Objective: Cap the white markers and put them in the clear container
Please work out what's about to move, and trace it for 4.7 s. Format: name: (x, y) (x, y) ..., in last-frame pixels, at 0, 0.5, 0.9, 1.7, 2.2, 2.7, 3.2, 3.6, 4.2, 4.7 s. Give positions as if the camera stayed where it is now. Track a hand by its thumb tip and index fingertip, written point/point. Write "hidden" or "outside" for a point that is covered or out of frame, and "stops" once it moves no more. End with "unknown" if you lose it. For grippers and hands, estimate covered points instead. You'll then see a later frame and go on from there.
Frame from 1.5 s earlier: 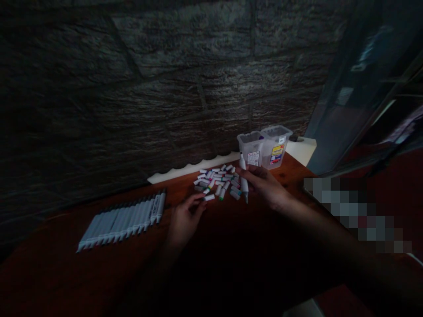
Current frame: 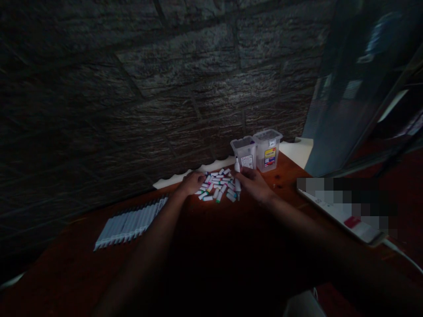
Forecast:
white marker: (237, 179) (239, 177) (231, 186) (226, 180) (222, 192) (178, 183) (183, 208) (181, 210) (195, 204) (204, 203)
white marker cap: hidden (193, 176) (181, 187) (199, 195) (213, 207) (193, 196) (205, 204) hidden hidden hidden
left hand: (205, 179)/(207, 183) (193, 181)/(194, 175) (184, 190)/(182, 184) (196, 196)/(195, 189) (216, 214)/(215, 206) (200, 199)/(197, 197) (208, 207)/(207, 201) (192, 207)/(194, 203) (201, 208)/(204, 202) (203, 210)/(206, 203)
right hand: (230, 173)/(235, 178) (231, 171)/(235, 176) (224, 181)/(226, 184) (224, 180)/(225, 181) (217, 198)/(212, 193) (231, 187)/(227, 180) (231, 188)/(228, 184) (231, 187)/(229, 186) (221, 195)/(220, 188) (215, 201)/(213, 196)

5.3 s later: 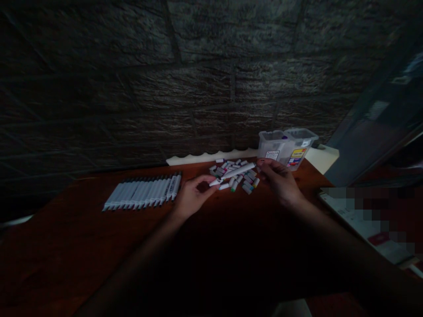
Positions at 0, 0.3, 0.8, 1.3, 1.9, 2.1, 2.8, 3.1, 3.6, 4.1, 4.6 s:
white marker: (236, 172) (236, 174) (231, 181) (228, 195) (259, 173) (251, 183) (246, 185) (249, 187) (253, 186) (256, 190) (247, 193)
white marker cap: (214, 183) (216, 185) (212, 184) (215, 188) (224, 190) (225, 191) (232, 196) (245, 200) (245, 204) (245, 208) (238, 204)
left hand: (217, 188)/(217, 181) (219, 190)/(218, 183) (216, 188)/(216, 181) (217, 190)/(222, 185) (227, 195)/(228, 187) (227, 197)/(229, 188) (233, 204)/(234, 197) (226, 195)/(228, 192) (213, 183)/(214, 183) (223, 194)/(227, 190) (237, 210)/(241, 207)
right hand: (259, 164)/(257, 165) (256, 167)/(255, 168) (249, 178)/(246, 176) (241, 207)/(238, 206) (245, 182)/(243, 181) (239, 190)/(236, 185) (243, 187)/(240, 187) (244, 188)/(240, 189) (239, 180)/(248, 197) (242, 183)/(249, 198) (242, 181)/(244, 197)

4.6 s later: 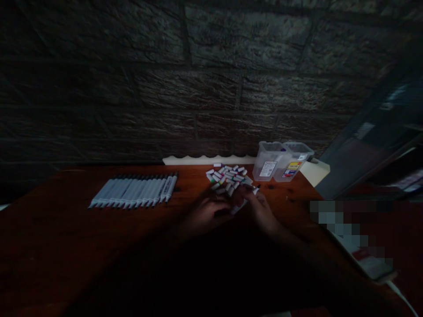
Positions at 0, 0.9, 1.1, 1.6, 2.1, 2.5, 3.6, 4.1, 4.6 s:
white marker: (245, 200) (260, 196) (263, 194) (234, 194) (237, 190) (212, 168) (204, 164) (217, 178) (223, 185)
white marker cap: (235, 210) hidden hidden hidden (222, 195) (206, 183) hidden (203, 186) (206, 190)
white marker cap: hidden hidden hidden hidden hidden hidden hidden (257, 171) (246, 178)
left hand: (233, 216)/(237, 214) (222, 200)/(223, 198) (206, 182)/(206, 185) (206, 183)/(207, 184) (216, 194)/(217, 187) (211, 186)/(211, 181) (207, 182)/(208, 172) (212, 186)/(214, 180) (216, 192)/(219, 184)
right hand: (242, 188)/(242, 203) (248, 184)/(254, 202) (247, 186)/(254, 202) (231, 200)/(231, 206) (239, 189)/(238, 194) (246, 187)/(246, 180) unknown

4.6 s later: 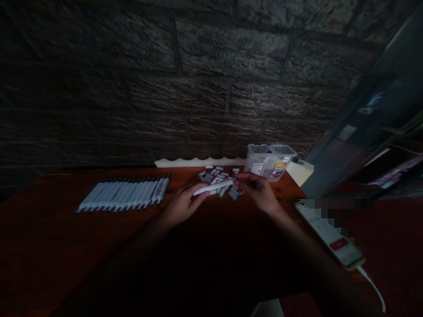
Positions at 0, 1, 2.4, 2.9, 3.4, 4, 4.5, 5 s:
white marker: (213, 187) (225, 213) (211, 193) (215, 201) (231, 215) (224, 210) (213, 193) (211, 192)
white marker cap: (198, 192) hidden (199, 197) (202, 204) (207, 207) (212, 211) (201, 198) (200, 197)
white marker cap: (235, 180) (241, 211) (228, 188) (234, 197) (245, 214) (245, 210) (237, 206) (236, 204)
left hand: (207, 194)/(210, 186) (223, 217)/(224, 215) (212, 199)/(214, 195) (216, 206)/(220, 198) (227, 220)/(232, 211) (225, 214)/(227, 202) (214, 199)/(216, 193) (209, 196)/(212, 189)
right hand: (237, 184)/(235, 178) (248, 174)/(230, 196) (234, 192)/(230, 186) (240, 180)/(234, 186) (249, 173)/(243, 195) (250, 171)/(249, 190) (238, 185)/(238, 186) (237, 206)/(230, 204)

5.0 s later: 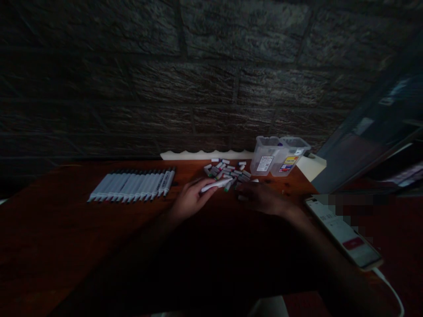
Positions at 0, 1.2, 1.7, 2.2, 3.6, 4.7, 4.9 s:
white marker: (217, 184) (226, 196) (238, 206) (238, 206) (225, 188) (231, 196) (236, 206)
white marker cap: (205, 189) (212, 197) hidden hidden (208, 193) (212, 199) (216, 207)
white marker cap: (242, 197) (246, 194) (254, 207) (254, 205) (243, 183) (249, 192) (255, 204)
left hand: (215, 188)/(217, 182) (224, 198)/(226, 193) (232, 212)/(236, 204) (234, 210)/(236, 203) (222, 192)/(224, 188) (227, 200)/(229, 197) (232, 209)/(235, 204)
right hand: (244, 200)/(236, 197) (245, 173)/(240, 186) (261, 166)/(248, 187) (262, 165)/(257, 187) (246, 180)/(241, 174) (253, 167)/(246, 180) (258, 163)/(250, 182)

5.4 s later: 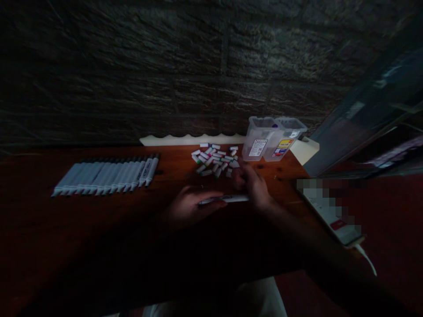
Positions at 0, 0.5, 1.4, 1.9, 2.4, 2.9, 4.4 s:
white marker: (223, 200) (206, 174) (214, 164) (213, 162) (212, 161) (210, 175) hidden
white marker cap: (204, 202) (190, 180) (195, 169) (193, 164) (193, 162) (196, 166) hidden
white marker cap: (243, 198) (222, 169) (233, 158) (233, 160) (230, 162) (226, 185) hidden
left hand: (224, 205)/(226, 197) (207, 180)/(208, 174) (200, 174)/(202, 167) (196, 168)/(196, 160) (191, 164)/(192, 156) (194, 167)/(196, 158) (188, 161)/(193, 158)
right hand: (241, 157)/(244, 184) (228, 166)/(228, 169) (241, 158)/(238, 153) (241, 160)/(238, 158) (236, 164)/(237, 162) (219, 188)/(219, 181) (268, 124)/(264, 123)

